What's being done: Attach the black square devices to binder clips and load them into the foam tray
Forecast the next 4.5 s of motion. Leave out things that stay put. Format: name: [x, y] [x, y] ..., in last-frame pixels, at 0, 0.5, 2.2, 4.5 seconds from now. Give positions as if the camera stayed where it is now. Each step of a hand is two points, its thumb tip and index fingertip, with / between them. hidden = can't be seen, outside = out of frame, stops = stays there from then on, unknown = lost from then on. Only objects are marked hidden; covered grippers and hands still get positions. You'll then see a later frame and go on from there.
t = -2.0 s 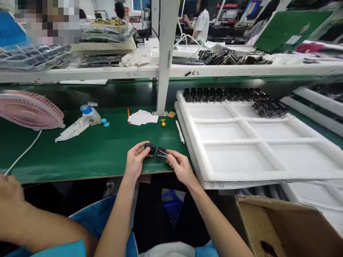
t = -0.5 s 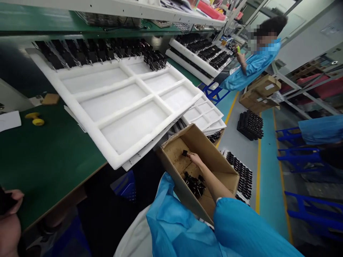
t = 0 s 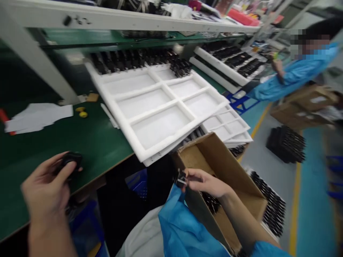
black square device: [71, 163] [53, 182] hidden [62, 164]
black binder clip: [181, 179] [84, 179] [179, 71] hidden
left hand: [82, 161]/[69, 155] [52, 182]/[55, 170] unknown
right hand: [191, 187]/[181, 183] [90, 174]/[89, 177] [178, 71]/[181, 71] [195, 184]/[190, 184]

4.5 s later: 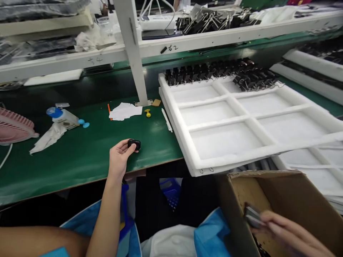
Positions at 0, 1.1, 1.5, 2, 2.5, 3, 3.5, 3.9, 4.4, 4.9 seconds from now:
black square device: [135, 145] [127, 148] [132, 142] [145, 133] [146, 132] [146, 131] [146, 133] [146, 131] [146, 132] [138, 134]
black binder clip: [254, 217] [137, 148] [141, 144] [150, 137] [151, 137] [152, 136] [151, 137] [152, 137] [152, 138] hidden
left hand: [137, 144]/[134, 141] [128, 146]/[126, 144] [110, 142]/[125, 138] [92, 144]/[118, 136] [92, 145]/[117, 136] [91, 145]/[116, 137] [95, 149]/[118, 137] [108, 158]/[103, 148] [102, 167]/[95, 154] [111, 170]/[100, 156]
right hand: [257, 224]/[246, 220] [141, 148]/[138, 144] [146, 141]/[143, 144] [155, 137]/[146, 139] [156, 139]/[147, 140] [156, 139]/[148, 140] [156, 140]/[148, 141] [156, 139]/[147, 141] [156, 139]/[147, 141] [149, 141]/[145, 140]

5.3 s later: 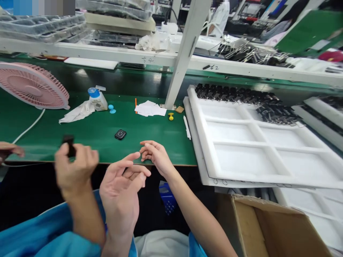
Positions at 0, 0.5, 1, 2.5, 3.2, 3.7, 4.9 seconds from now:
left hand: [144, 172]/[133, 162] [159, 137]/[154, 130] [159, 140]/[162, 136] [111, 140]/[116, 141] [161, 138]/[163, 134] stops
right hand: [144, 143]/[140, 144] [169, 133]/[167, 133] [161, 137]/[162, 136] [167, 134]/[168, 132] [162, 139]/[163, 137] stops

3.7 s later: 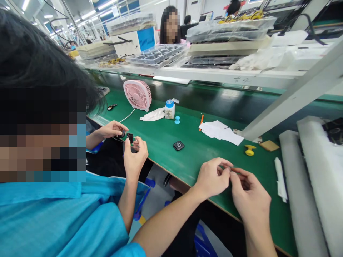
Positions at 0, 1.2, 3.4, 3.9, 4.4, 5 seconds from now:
black square device: hidden hidden hidden [172, 138] [172, 136] [184, 146]
right hand: [231, 173]/[231, 170] [230, 173]/[231, 170] [216, 149]/[223, 143] [215, 153]/[218, 153] [186, 137]/[189, 137] [200, 160]/[201, 154]

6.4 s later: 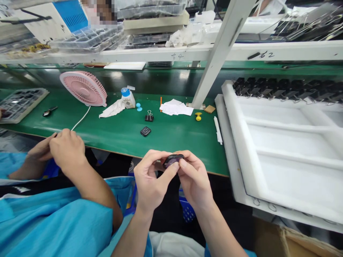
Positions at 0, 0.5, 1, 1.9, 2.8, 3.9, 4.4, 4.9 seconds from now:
black square device: [173, 161] [174, 161] [175, 155] [173, 158] [172, 156] [169, 153] [171, 154] [148, 162]
left hand: [176, 164]/[173, 157] [176, 166]/[179, 155] [174, 163]/[184, 152] [173, 159]/[169, 153] [173, 155]/[170, 146] [171, 151]/[166, 143] [171, 155]/[167, 146] [152, 162]/[151, 159]
right hand: [179, 160]/[175, 158] [180, 160]/[177, 161] [180, 158]/[180, 159] [181, 156]/[178, 152] [180, 151]/[173, 147] [171, 159]/[171, 146] [172, 161]/[172, 150] [149, 113]/[152, 110]

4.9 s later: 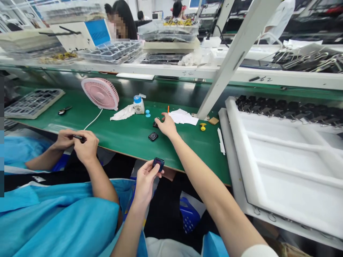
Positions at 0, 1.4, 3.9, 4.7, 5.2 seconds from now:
black square device: [158, 164] [180, 161] [195, 150] [195, 149] [191, 152]
black binder clip: [156, 123] [200, 171] hidden hidden hidden
left hand: [161, 164]/[159, 161] [184, 163]/[179, 151] [202, 153]/[197, 145] [201, 151]/[195, 141] [196, 154]/[192, 147]
right hand: [158, 120]/[161, 117] [204, 173]/[196, 176] [113, 137]/[112, 149] unknown

